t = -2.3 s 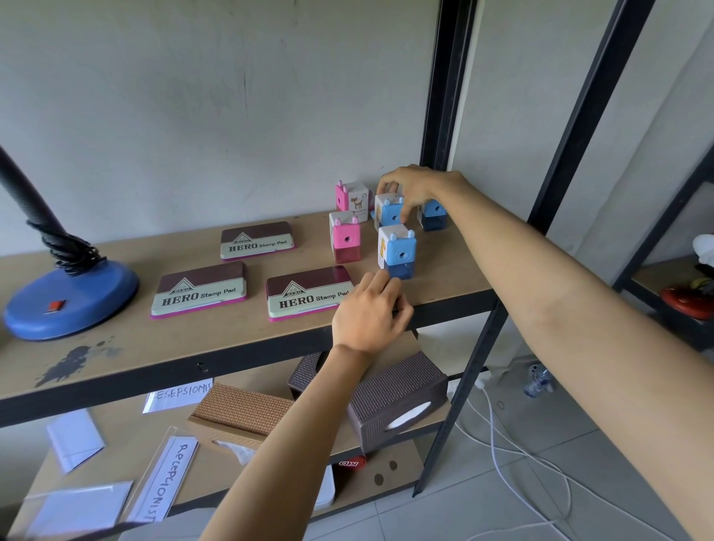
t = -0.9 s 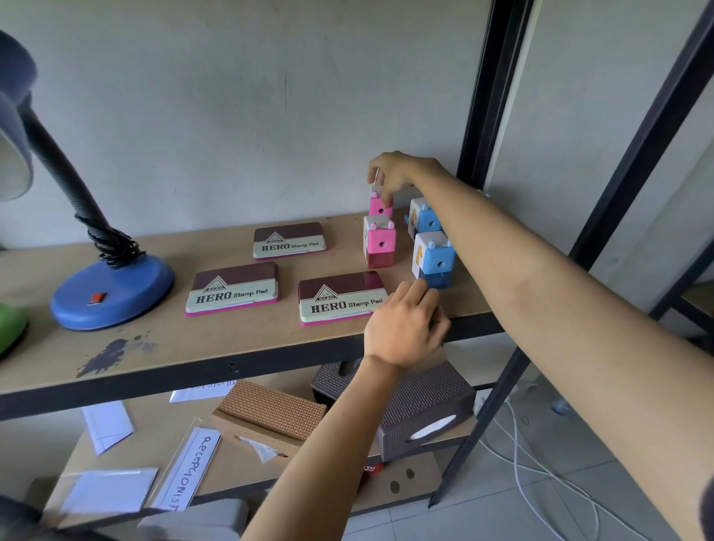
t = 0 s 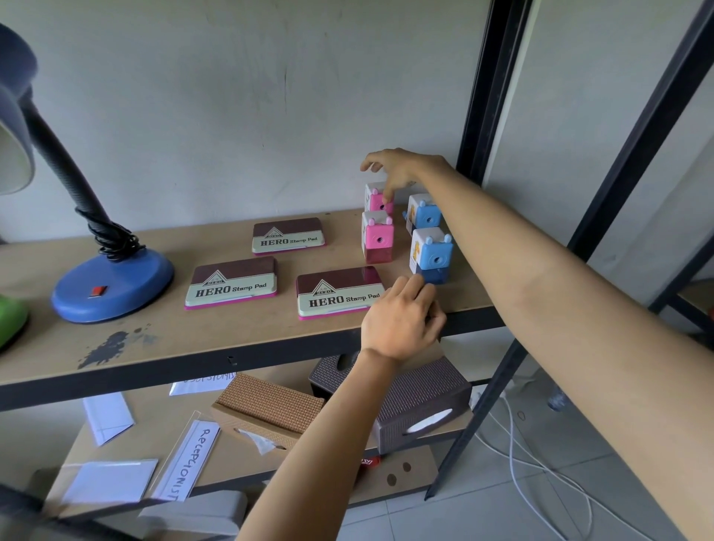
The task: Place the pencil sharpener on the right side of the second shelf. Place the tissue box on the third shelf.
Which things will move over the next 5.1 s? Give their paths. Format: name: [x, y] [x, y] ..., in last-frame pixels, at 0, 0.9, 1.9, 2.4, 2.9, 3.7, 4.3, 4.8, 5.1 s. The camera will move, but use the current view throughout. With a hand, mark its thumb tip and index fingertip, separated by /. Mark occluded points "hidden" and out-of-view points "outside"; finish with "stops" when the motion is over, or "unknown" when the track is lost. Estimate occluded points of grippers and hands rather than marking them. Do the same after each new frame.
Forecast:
gray-brown woven tissue box: [423, 404] [423, 404] [421, 427] [422, 409] [421, 396] [425, 402] [425, 410] stops
dark brown woven tissue box: [331, 374] [331, 374] [331, 374] [331, 374] [331, 374] [331, 374] [331, 374] [351, 381] [351, 379]
left hand: [432, 302]/[422, 310] [407, 409]/[403, 394] [412, 420]/[410, 395] [414, 388]/[402, 375] [397, 372]/[400, 361] [401, 368]/[414, 358] [390, 357]/[389, 340] [358, 390]/[344, 357] [348, 392]/[343, 354]
right hand: [387, 205]/[365, 173] [491, 353]/[479, 338] [456, 422]/[472, 414] [464, 419]/[477, 421] [463, 419]/[478, 423] [462, 418]/[478, 423] [439, 438]/[446, 429] [376, 446]/[372, 442] [375, 446]/[373, 443]

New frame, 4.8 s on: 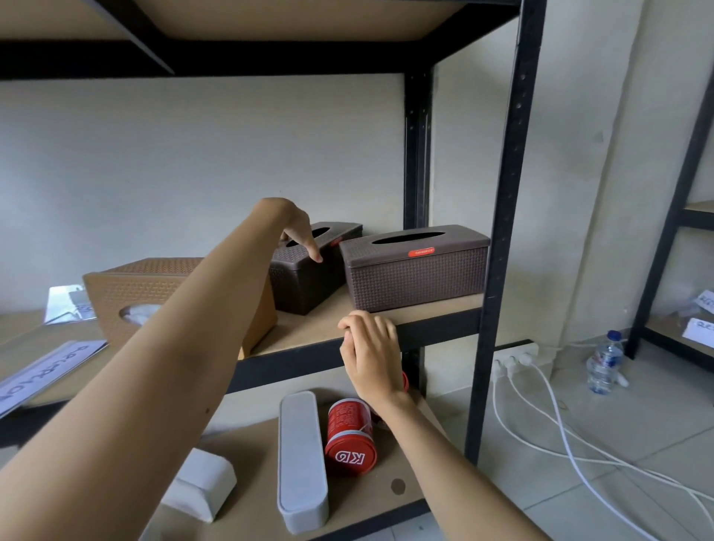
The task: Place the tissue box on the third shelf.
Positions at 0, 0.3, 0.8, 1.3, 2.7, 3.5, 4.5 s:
dark brown woven tissue box: [312, 268] [312, 265] [314, 254] [311, 252] [305, 246] stops
tan woven tissue box: [151, 301] [151, 301] [151, 301] [151, 301] [151, 301] [216, 280] [221, 299]
left hand: [320, 265]/[302, 242] [305, 268]/[301, 241] [279, 257]/[295, 238] [275, 252]/[292, 233] [194, 282]/[210, 249] [226, 261]/[234, 230] [240, 282]/[241, 256]
right hand: [351, 331]/[345, 329] [350, 333]/[346, 328] [348, 334]/[345, 326] [347, 335]/[345, 325] [339, 328]/[339, 327] [318, 335]/[316, 334] [317, 334]/[318, 330]

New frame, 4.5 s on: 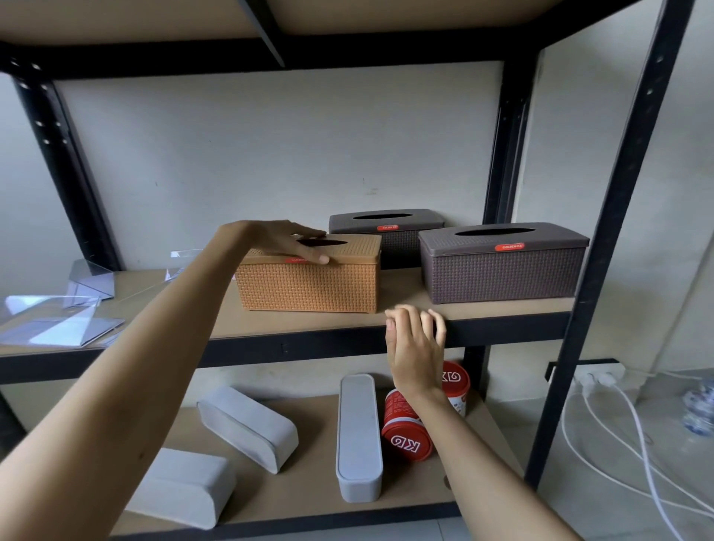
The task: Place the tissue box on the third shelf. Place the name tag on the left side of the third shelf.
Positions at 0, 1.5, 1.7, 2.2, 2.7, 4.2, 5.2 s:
tan woven tissue box: [309, 274] [329, 278] stops
handwritten Resepsionis name tag: [183, 265] [183, 265] [183, 265] [183, 265] [198, 273] [208, 261] [213, 261]
left hand: [333, 259]/[328, 238] [192, 255]/[204, 259] [188, 311]/[197, 312] [193, 328]/[204, 331] [200, 327]/[190, 327] [199, 331]/[197, 332] [196, 332]/[197, 334]
right hand: [396, 317]/[395, 314] [282, 311]/[274, 305] [199, 240]/[198, 241] [205, 255]/[194, 240] [221, 286]/[211, 252] [232, 248]/[213, 247] [226, 250]/[208, 243]

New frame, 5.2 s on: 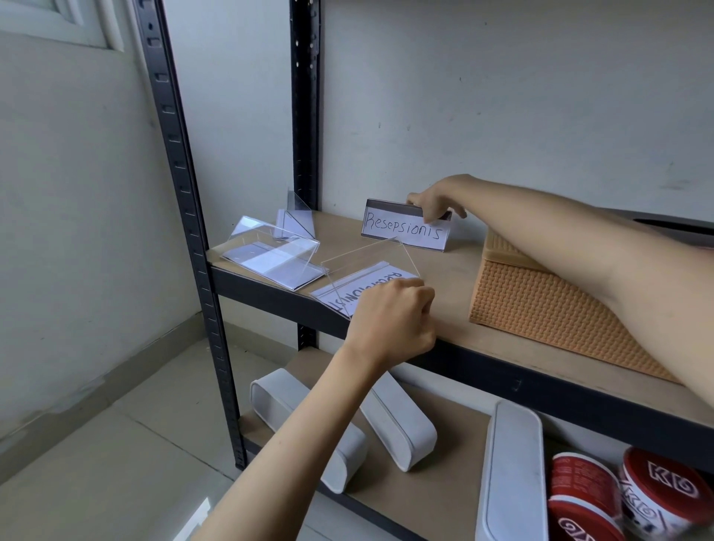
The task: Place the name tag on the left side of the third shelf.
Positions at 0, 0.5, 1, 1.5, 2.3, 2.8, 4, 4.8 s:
YOEZARSIF acrylic name tag: [357, 281] [357, 281] [390, 286] [388, 276] [402, 259] [393, 262] [386, 267] [386, 267]
left hand: [410, 320]/[410, 323] [410, 291]/[402, 262] [387, 286]/[377, 250] [404, 298]/[386, 236] [391, 256]/[394, 260] [378, 254]/[402, 252] [341, 254]/[369, 241] [318, 348]/[350, 301]
right hand: [433, 218]/[411, 205] [433, 217]/[416, 204] [424, 353]/[413, 333] [422, 354]/[412, 323] [415, 353]/[410, 318] [425, 344]/[408, 320] [414, 280]/[401, 270] [266, 270]/[268, 220]

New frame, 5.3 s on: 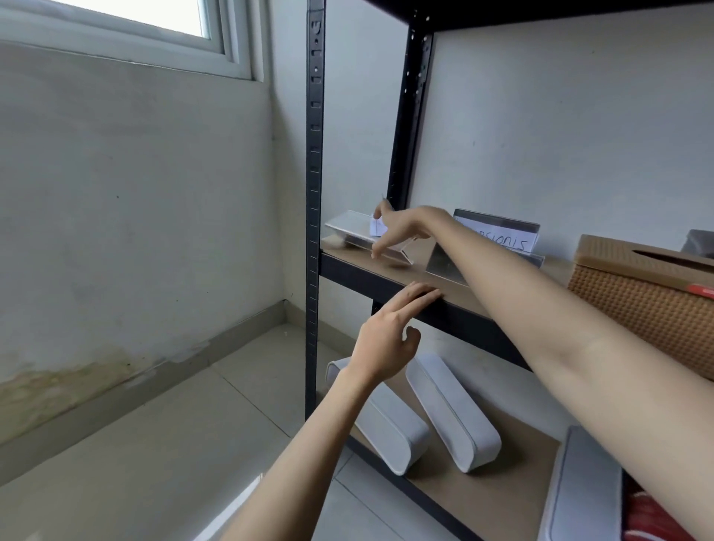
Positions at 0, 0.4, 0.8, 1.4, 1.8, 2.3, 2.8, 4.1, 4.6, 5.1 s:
UCHIHA acrylic name tag: [391, 216] [391, 216] [391, 216] [391, 216] [392, 211] [406, 208] [411, 194] [407, 196] [409, 220] [408, 218]
left hand: [401, 332]/[438, 290] [400, 331]/[437, 290] [399, 324]/[437, 290] [414, 288]/[426, 295] [412, 289]/[423, 295] [411, 289]/[424, 294] [411, 291]/[423, 295] stops
right hand: [370, 258]/[377, 219] [383, 237]/[385, 231] [383, 230]/[386, 230] [375, 206]/[376, 202] [405, 216]/[400, 219] [424, 196]/[413, 199] [430, 156]/[415, 154] [401, 190]/[403, 168] [393, 216]/[394, 199] [421, 224]/[417, 209]

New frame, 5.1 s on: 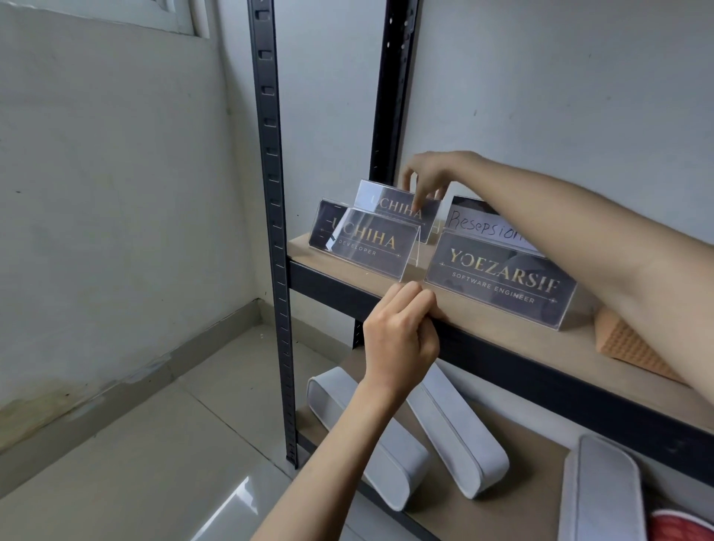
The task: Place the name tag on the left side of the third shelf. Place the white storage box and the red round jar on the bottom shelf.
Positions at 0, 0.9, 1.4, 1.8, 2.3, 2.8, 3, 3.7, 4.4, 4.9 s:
white oblong storage box: [602, 491] [602, 491] [602, 491] [602, 491] [602, 491] outside outside outside stops
red round KD jar: [681, 528] [681, 528] [681, 528] [681, 528] [681, 528] [681, 528] [681, 528] outside [668, 515] [686, 516]
left hand: [406, 319]/[424, 320] [407, 322]/[428, 323] [453, 391]/[480, 359] outside/[575, 528] outside outside/[602, 530] outside/[596, 522] outside outside outside
right hand: [414, 216]/[408, 196] [418, 197]/[403, 171] [525, 251]/[507, 232] outside/[644, 516] outside outside outside outside outside outside

